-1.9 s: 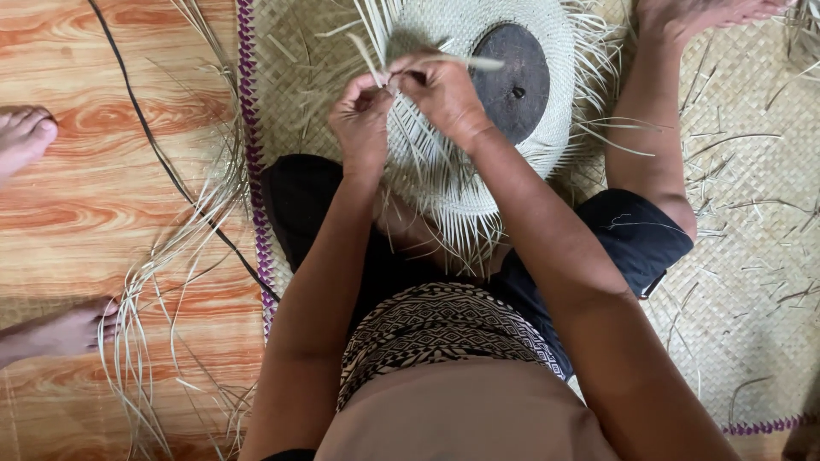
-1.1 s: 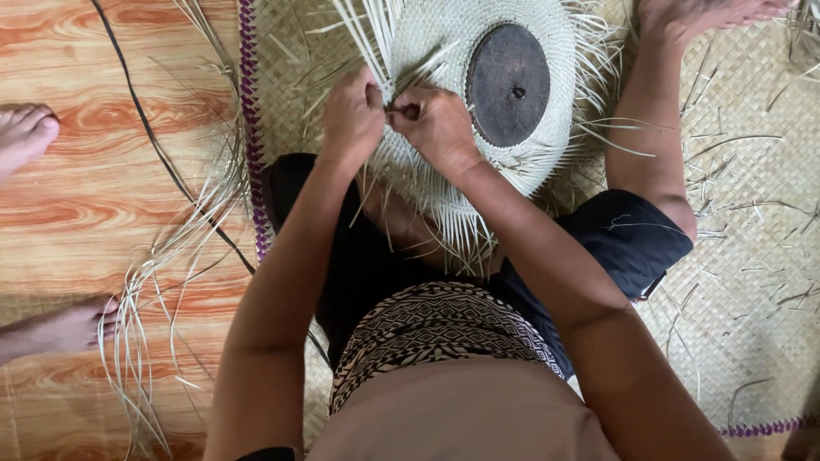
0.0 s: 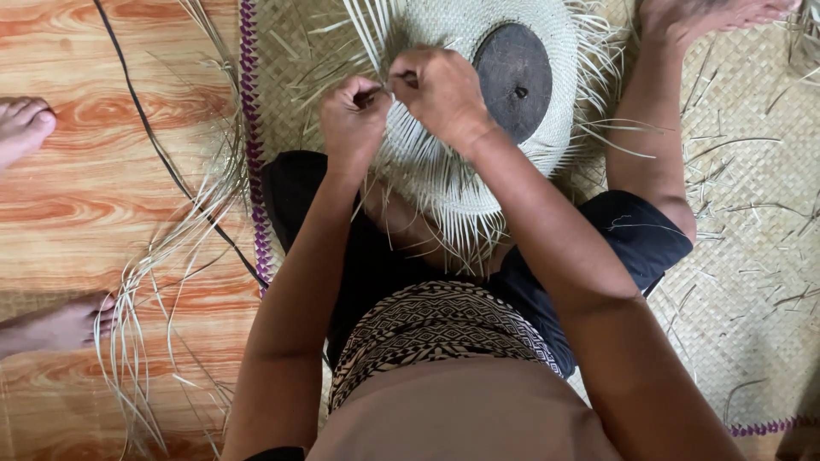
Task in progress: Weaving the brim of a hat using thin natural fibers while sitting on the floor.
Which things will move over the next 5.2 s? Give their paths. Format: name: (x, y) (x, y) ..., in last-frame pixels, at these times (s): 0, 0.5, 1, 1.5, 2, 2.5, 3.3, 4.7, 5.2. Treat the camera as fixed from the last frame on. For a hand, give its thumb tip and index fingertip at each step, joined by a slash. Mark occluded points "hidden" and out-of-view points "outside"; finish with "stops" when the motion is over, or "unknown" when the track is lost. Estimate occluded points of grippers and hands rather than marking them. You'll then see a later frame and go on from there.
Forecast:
left hand: (382, 99)/(385, 98) (389, 95)/(383, 89) (385, 92)/(384, 85) (388, 90)/(389, 85) (391, 88)/(389, 82) (393, 87)/(389, 74) (394, 88)/(388, 70) (388, 88)/(384, 86) (387, 86)/(383, 80)
right hand: (407, 81)/(399, 91) (412, 91)/(403, 69) (394, 89)/(404, 97) (381, 56)/(391, 63) (403, 66)/(406, 78) (394, 60)/(393, 65) (400, 71)/(388, 65) (421, 56)/(413, 63) (408, 86)/(401, 66)

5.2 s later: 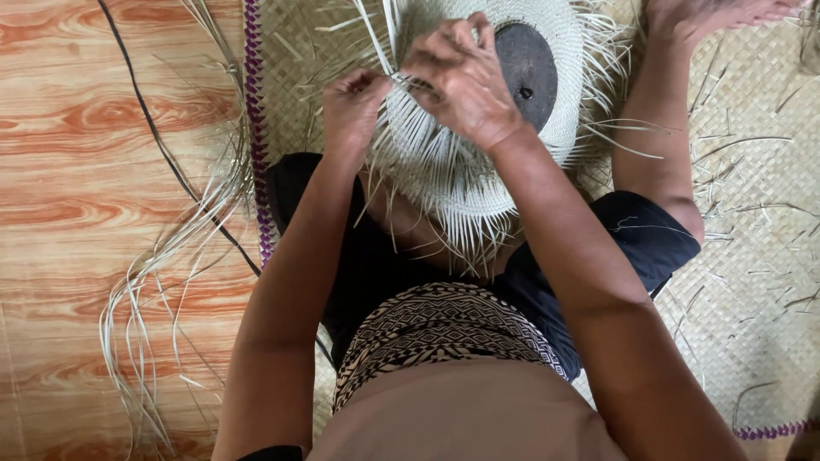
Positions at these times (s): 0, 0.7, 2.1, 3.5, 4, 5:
left hand: (390, 88)/(386, 82) (386, 86)/(386, 84) (391, 81)/(389, 70) (392, 98)/(392, 95) (390, 126)/(389, 129) (387, 122)/(381, 109)
right hand: (411, 87)/(404, 68) (406, 95)/(396, 89) (399, 60)/(399, 59) (516, 84)/(514, 99) (516, 85)/(515, 98) (392, 106)/(382, 96)

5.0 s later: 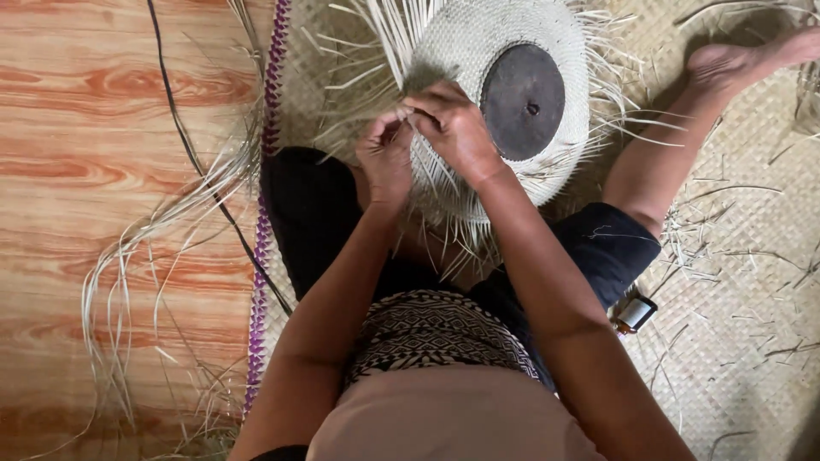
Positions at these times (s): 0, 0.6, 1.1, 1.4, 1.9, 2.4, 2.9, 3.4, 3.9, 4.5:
left hand: (408, 128)/(403, 114) (403, 133)/(405, 129) (386, 128)/(392, 128) (406, 133)/(399, 133) (403, 133)/(404, 128) (404, 131)/(400, 131) (399, 127)/(400, 130) (399, 131)/(401, 123) (402, 126)/(400, 119) (397, 119)/(397, 118)
right hand: (416, 113)/(408, 102) (414, 155)/(417, 140) (421, 134)/(418, 136) (419, 115)/(417, 123) (425, 118)/(430, 107) (412, 132)/(411, 136) (406, 113)/(407, 120) (410, 122)/(410, 124) (400, 98)/(396, 98) (420, 132)/(414, 134)

